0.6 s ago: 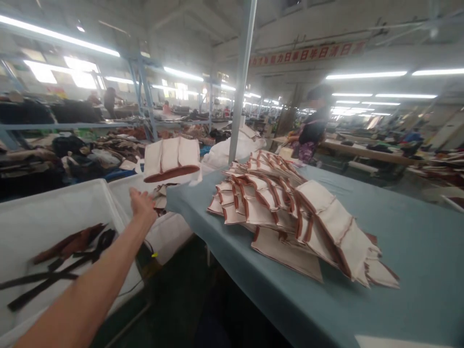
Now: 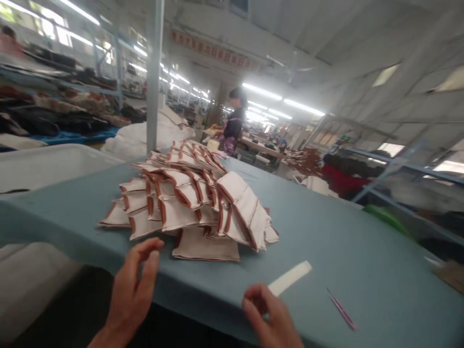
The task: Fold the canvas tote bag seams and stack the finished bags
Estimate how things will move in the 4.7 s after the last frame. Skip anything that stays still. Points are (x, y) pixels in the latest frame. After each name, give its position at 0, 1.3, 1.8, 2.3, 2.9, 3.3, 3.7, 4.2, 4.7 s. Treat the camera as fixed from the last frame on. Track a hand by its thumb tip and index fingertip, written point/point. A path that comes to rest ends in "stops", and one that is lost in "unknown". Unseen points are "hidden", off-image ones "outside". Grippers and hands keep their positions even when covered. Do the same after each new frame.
cream canvas bag with brown lining: (243, 207) (280, 242) (343, 326) outside outside outside outside outside outside
left hand: (153, 249)/(155, 240) (224, 265)/(216, 266) unknown

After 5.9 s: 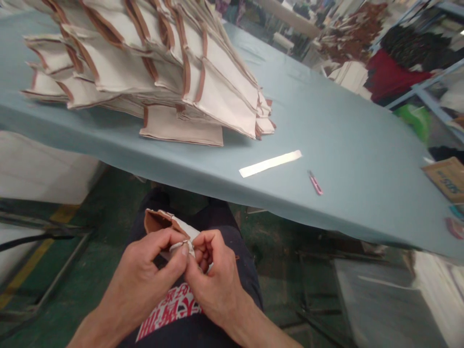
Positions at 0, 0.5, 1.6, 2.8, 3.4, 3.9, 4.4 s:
cream canvas bag with brown lining: (176, 235) (171, 245) (189, 242) (209, 228) (216, 222) (221, 203) (223, 207)
white fabric strip: (270, 163) (270, 163) (270, 163) (270, 163) (266, 162) (261, 160) (252, 162)
left hand: (185, 246)/(189, 256) (175, 238)/(171, 260) (201, 236)/(194, 257) (213, 216)/(209, 236) (220, 190)/(215, 195) (232, 172)/(224, 182) (222, 168)/(216, 176)
right hand: (182, 255)/(191, 250) (181, 264)/(188, 266) (197, 241)/(207, 251) (241, 177)/(247, 172) (243, 168)/(237, 176) (236, 169)/(234, 179) (281, 152)/(272, 163)

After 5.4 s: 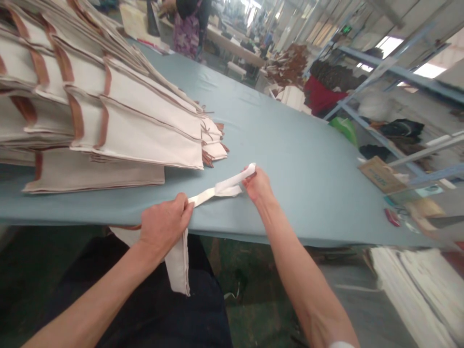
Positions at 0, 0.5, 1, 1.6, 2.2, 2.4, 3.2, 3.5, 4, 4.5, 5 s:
cream canvas bag with brown lining: (170, 255) (175, 255) (169, 255) (156, 275) outside outside outside outside outside outside outside
white fabric strip: (231, 183) (248, 173) (290, 171) (238, 230) (103, 322) outside outside hidden outside outside outside
cream fabric strip: (204, 196) (213, 190) (213, 191) (202, 200) (194, 208) stops
left hand: (186, 203)/(181, 209) (187, 203)/(181, 211) (187, 202)/(183, 210) (172, 207)/(171, 193) (117, 309)/(138, 247) outside/(115, 300) outside outside outside outside outside
right hand: (250, 159)/(247, 162) (263, 147)/(263, 151) (305, 132)/(304, 136) (236, 145)/(246, 171) (134, 196)/(139, 215) (136, 220)/(148, 235) (165, 289)/(177, 276) outside (124, 316)/(134, 320) (101, 344)/outside outside

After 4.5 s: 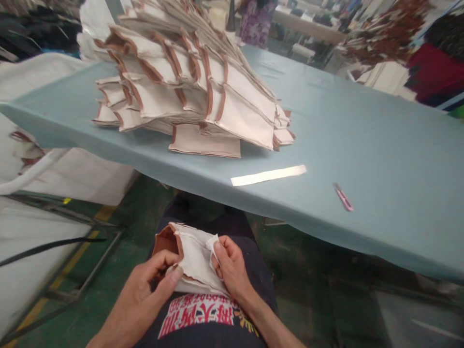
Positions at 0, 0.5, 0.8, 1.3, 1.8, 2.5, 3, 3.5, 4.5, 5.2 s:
cream canvas bag with brown lining: (190, 258) (188, 258) (198, 256) (197, 244) (196, 247) (195, 246) (196, 248) (193, 250) (192, 245) (195, 251)
white fabric strip: (214, 250) (211, 254) (225, 251) (213, 260) (215, 256) (214, 255) (211, 255) (208, 258) (217, 258) (213, 258)
left hand: (184, 261)/(181, 279) (183, 263)/(176, 283) (191, 242)/(190, 267) (208, 237)/(210, 261) (211, 236)/(212, 263) (206, 236)/(203, 265) (206, 238)/(200, 265) (202, 242)/(199, 268) (203, 242)/(209, 265) (204, 241)/(205, 266)
right hand: (213, 239)/(216, 253) (209, 244)/(212, 256) (222, 242)/(228, 257) (211, 250)/(220, 270) (212, 247)/(223, 261) (208, 243)/(221, 256) (204, 245)/(218, 259) (202, 252)/(216, 266) (207, 251)/(210, 253) (209, 246)/(208, 258)

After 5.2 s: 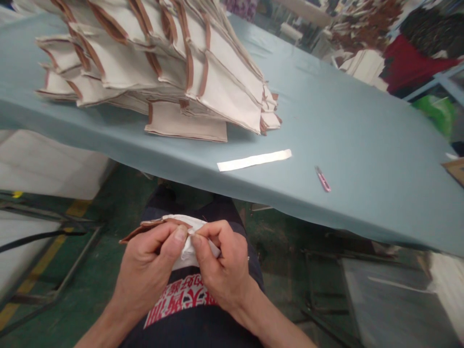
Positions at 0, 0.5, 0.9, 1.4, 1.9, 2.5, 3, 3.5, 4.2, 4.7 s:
cream canvas bag with brown lining: (177, 240) (178, 238) (178, 237) (178, 237) (179, 235) (177, 246) (162, 234) (168, 245) (158, 245) (164, 253)
white fabric strip: (197, 245) (199, 240) (199, 242) (200, 240) (201, 245) (204, 267) (197, 258) (209, 307) (192, 289) (177, 304)
left hand: (187, 228)/(189, 253) (185, 224)/(188, 249) (186, 226)/(184, 255) (184, 225)/(192, 248) (189, 236)/(194, 248) (185, 245)/(189, 260) (192, 237)/(195, 251) (184, 249)/(199, 267) (153, 247)/(174, 253) (155, 260)/(182, 259)
right hand: (192, 233)/(192, 246) (196, 229)/(197, 241) (197, 231)/(195, 242) (199, 227)/(195, 236) (194, 231)/(194, 241) (184, 236)/(196, 245) (197, 218)/(202, 237) (168, 269)/(166, 233) (168, 245)/(187, 255) (175, 262)/(180, 262)

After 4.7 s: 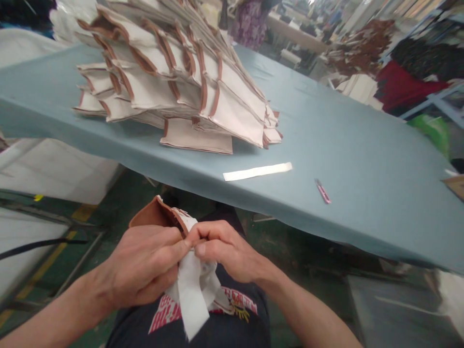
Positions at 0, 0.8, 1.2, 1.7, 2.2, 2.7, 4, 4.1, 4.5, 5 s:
cream canvas bag with brown lining: (181, 249) (179, 255) (182, 258) (203, 250) (209, 253) (203, 253) (193, 271) (195, 270) (210, 268) (207, 261)
white fabric strip: (192, 295) (206, 296) (202, 293) (217, 288) (209, 289) (206, 300) hidden hidden hidden hidden
left hand: (174, 255)/(197, 256) (182, 245)/(168, 274) (180, 254)/(175, 262) (214, 231)/(192, 259) (208, 238)/(176, 259) (206, 266)/(176, 280) unknown
right hand: (190, 258)/(194, 260) (208, 256)/(195, 266) (203, 254)/(191, 262) (217, 242)/(214, 250) (222, 243)/(222, 255) (216, 251)/(224, 262) (220, 210)/(228, 221) (222, 209)/(229, 221) (205, 233)/(224, 245) (205, 223)/(220, 235)

